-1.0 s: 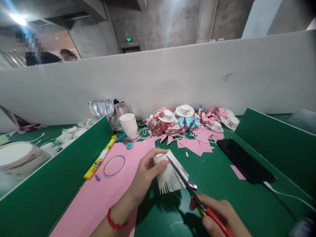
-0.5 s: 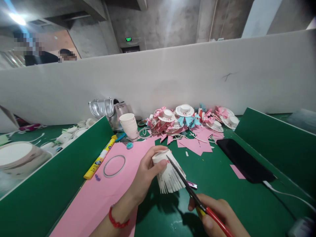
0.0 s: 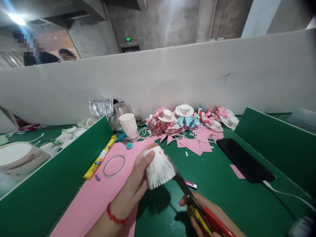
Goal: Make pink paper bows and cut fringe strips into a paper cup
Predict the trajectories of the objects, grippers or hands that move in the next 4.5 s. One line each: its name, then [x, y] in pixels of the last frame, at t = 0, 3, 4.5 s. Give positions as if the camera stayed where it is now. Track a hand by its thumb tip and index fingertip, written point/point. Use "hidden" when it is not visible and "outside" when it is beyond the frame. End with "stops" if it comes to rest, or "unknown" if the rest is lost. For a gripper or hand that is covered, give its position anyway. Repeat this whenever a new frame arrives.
white fringed paper cup: [159, 168] [167, 170] [159, 165]
left hand: [157, 151]/[157, 146] [163, 157]/[161, 153] [159, 155]/[157, 152]
right hand: [214, 229]/[180, 214] [191, 232]/[181, 205] [204, 224]/[184, 214]

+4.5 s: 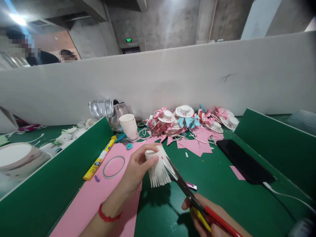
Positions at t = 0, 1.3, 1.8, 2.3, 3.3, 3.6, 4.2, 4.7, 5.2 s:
white fringed paper cup: [159, 167] [167, 173] [168, 174] [165, 170] [163, 169] [165, 172] [164, 169] stops
left hand: [159, 156]/[157, 153] [164, 162]/[161, 157] [164, 162]/[162, 156] [161, 156]/[159, 152] [162, 156]/[161, 152] [164, 159]/[165, 155] [160, 152]/[161, 151] stops

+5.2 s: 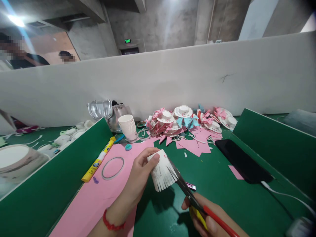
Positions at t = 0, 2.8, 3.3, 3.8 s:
white fringed paper cup: [161, 170] [167, 174] [168, 175] [164, 168]
left hand: [160, 155]/[160, 152] [163, 160]/[165, 155] [164, 160]/[165, 155] [159, 156]/[160, 152]

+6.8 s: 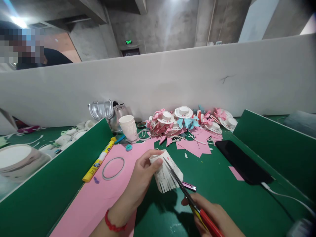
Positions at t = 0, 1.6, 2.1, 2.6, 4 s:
white fringed paper cup: [166, 171] [168, 172] [170, 173] [167, 172] [162, 166]
left hand: [162, 158]/[163, 153] [163, 160]/[164, 155] [163, 159]/[166, 156] [162, 157]/[163, 154] [155, 151]/[157, 149]

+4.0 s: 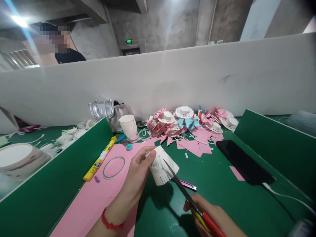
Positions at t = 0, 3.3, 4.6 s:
right hand: [184, 236]/[184, 215] [183, 226]/[181, 210] [190, 211]/[183, 212]

